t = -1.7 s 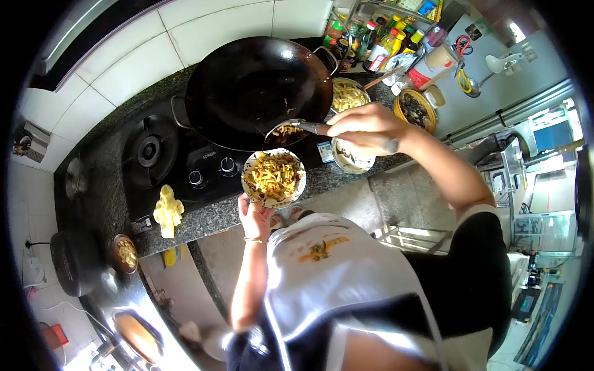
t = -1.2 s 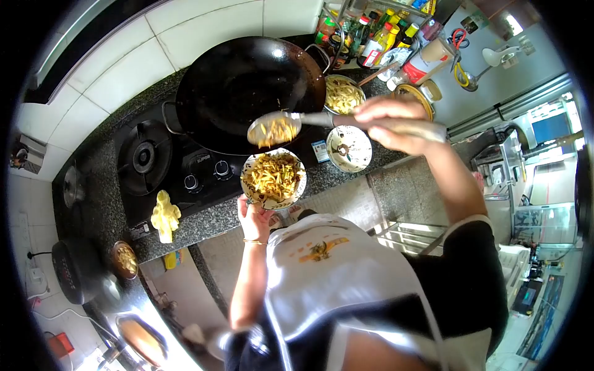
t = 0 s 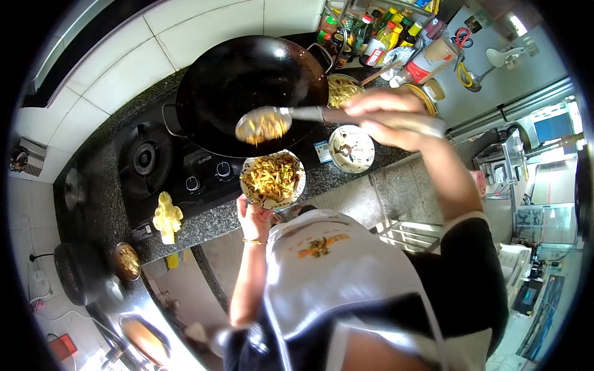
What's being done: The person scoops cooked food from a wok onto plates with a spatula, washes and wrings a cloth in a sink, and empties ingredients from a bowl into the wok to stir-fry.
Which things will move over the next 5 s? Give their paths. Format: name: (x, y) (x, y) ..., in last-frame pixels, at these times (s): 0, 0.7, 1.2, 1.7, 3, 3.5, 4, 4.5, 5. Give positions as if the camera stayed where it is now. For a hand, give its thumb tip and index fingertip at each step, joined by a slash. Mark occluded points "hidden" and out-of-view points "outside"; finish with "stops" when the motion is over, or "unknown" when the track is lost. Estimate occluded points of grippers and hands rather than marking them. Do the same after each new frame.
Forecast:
metal spatula with wooden handle: (311, 114) (297, 133) (313, 118) (298, 107) (454, 132) (452, 126) (432, 115) (424, 116) (407, 122)
patterned bowl of shredded stir-fry: (273, 179) (264, 181) (267, 179) (268, 181) (403, 146) (397, 136) stops
pair of wooden chopsticks: (375, 75) (375, 75) (375, 75) (375, 75) (375, 75) (375, 75) (375, 75) (364, 72) (428, 103)
left hand: (256, 199)/(249, 192) (248, 201)/(242, 195) (250, 201)/(244, 194) (252, 202)/(245, 194) (393, 163)/(388, 155) (425, 148)/(418, 137) (431, 119)/(432, 108) (425, 123)/(422, 119) (399, 114)/(398, 114)
right hand: (360, 127)/(350, 115) (334, 146)/(323, 133) (373, 135)/(361, 119) (306, 122)/(300, 114) (466, 150)/(466, 141) (460, 140)/(459, 133) (414, 65)/(408, 66) (368, 73)/(367, 77) (439, 100)/(433, 98)

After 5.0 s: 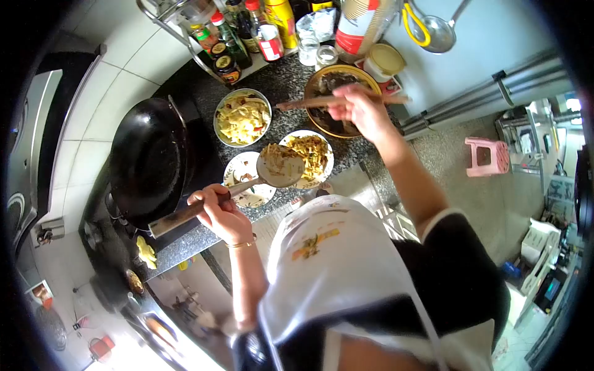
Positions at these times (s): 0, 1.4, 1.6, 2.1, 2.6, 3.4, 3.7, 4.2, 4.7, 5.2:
metal spatula with wooden handle: (237, 188) (248, 178) (246, 178) (247, 180) (251, 179) (249, 179) (249, 179) (243, 180) (247, 183) (240, 186)
pair of wooden chopsticks: (339, 101) (333, 163) (335, 169) (339, 156) (340, 160) (335, 163) (334, 162) (339, 159) (334, 163) (353, 156)
left hand: (212, 190)/(205, 194) (220, 170)/(222, 172) (217, 169)/(220, 171) (220, 169)/(221, 170) (228, 165)/(227, 168) (228, 165)/(227, 168) (227, 166)/(225, 168) (220, 168)/(219, 169) (223, 170)/(222, 172) (208, 180)/(216, 184)
right hand: (346, 96)/(335, 96) (339, 162)/(334, 162) (341, 162)/(337, 164) (350, 149)/(342, 152) (338, 159)/(335, 158) (340, 154)/(341, 155) (340, 154)/(341, 155) (347, 155)/(346, 157) (341, 160)/(340, 161) (362, 153)/(356, 152)

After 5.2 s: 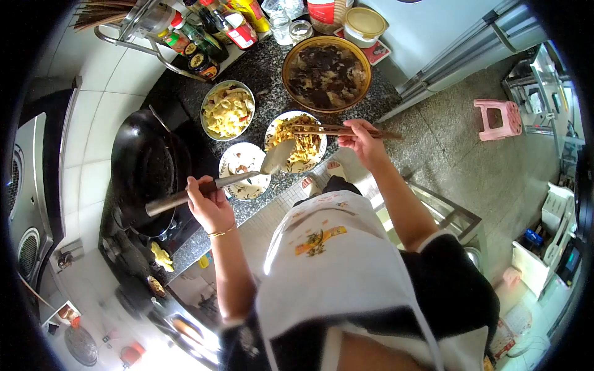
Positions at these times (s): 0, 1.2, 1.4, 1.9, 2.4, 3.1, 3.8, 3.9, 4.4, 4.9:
metal spatula with wooden handle: (228, 180) (249, 189) (252, 191) (163, 200) (161, 208) (166, 210) (166, 210) hidden hidden hidden
empty white patterned bowl: (245, 171) (245, 171) (245, 171) (245, 171) (245, 171) (241, 170) (197, 301) (195, 319) (219, 361) (225, 364)
pair of wooden chopsticks: (345, 131) (311, 160) (302, 182) (330, 158) (340, 151) (321, 315) (172, 328) (166, 337) (174, 360) (163, 353)
left hand: (190, 180)/(199, 183) (211, 220)/(227, 209) (213, 220)/(229, 208) (149, 248)/(159, 226) (166, 234)/(175, 221) (238, 194)/(242, 193) (210, 308)/(212, 305) (210, 323)/(212, 320) (233, 360)/(232, 357) (233, 365)/(236, 362)
right hand: (353, 126)/(346, 125) (319, 177)/(312, 165) (307, 188)/(299, 175) (332, 156)/(323, 153) (369, 127)/(357, 136) (360, 246)/(317, 322) (151, 324)/(151, 326) (150, 335)/(152, 336) (162, 357)/(165, 358) (154, 351)/(157, 352)

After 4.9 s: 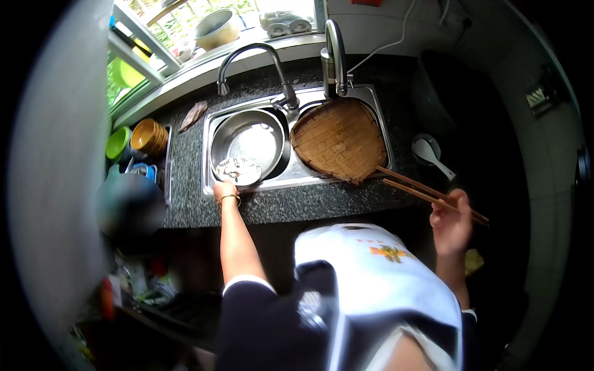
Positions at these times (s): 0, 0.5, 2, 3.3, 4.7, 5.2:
pair of wooden chopsticks: (432, 195) (388, 215) hidden hidden hidden outside
woven bamboo basket: (339, 140) (339, 140) (446, 93) hidden hidden hidden
left hand: (227, 179)/(230, 185) (279, 158)/(281, 151) unknown
right hand: (464, 196)/(452, 195) (421, 230)/(407, 226) (502, 195)/(501, 172) (511, 273)/(510, 269) outside outside

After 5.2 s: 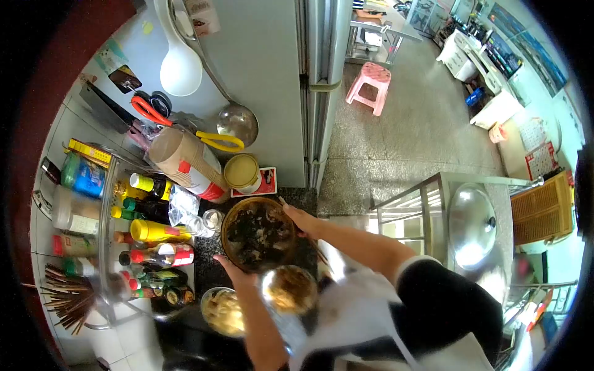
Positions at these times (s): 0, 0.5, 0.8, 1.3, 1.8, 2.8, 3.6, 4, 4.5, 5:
patterned bowl of shredded stir-fry: (289, 290) (289, 290) (289, 290) (289, 290) (255, 298) (256, 273) stops
pair of wooden chopsticks: (317, 249) (341, 225) (319, 270) (292, 320) (274, 326) (271, 315) stops
large yellow-brown bowl: (259, 235) (286, 262) (265, 362) outside outside outside outside outside outside outside
left hand: (212, 257)/(234, 242) (261, 309)/(261, 283) outside unknown
right hand: (286, 201)/(278, 205) (328, 203)/(305, 220) (344, 286)/(338, 285) (299, 322)/(302, 317) (269, 325)/(273, 325) outside outside outside outside outside

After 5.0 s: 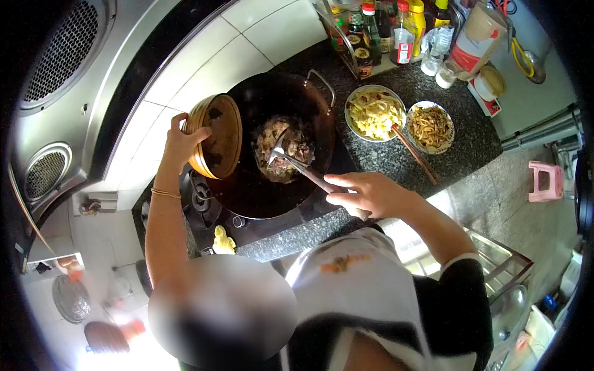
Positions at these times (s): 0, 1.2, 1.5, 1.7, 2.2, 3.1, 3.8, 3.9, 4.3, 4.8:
metal spatula with wooden handle: (306, 172) (333, 151) (333, 151) (333, 151) (333, 151) (333, 151) (333, 151) (333, 151) (333, 151) (255, 177)
large yellow-brown bowl: (214, 136) (186, 172) (183, 180) (180, 185) (182, 179) hidden (229, 196) (210, 195) (185, 220) (198, 195)
left hand: (204, 135)/(187, 119) (155, 193)/(178, 179) (151, 198)/(175, 181) stops
right hand: (349, 209)/(333, 198) (258, 222)/(259, 196) (263, 215)/(264, 206) (257, 215)/(260, 207) (257, 224)/(252, 207) unknown

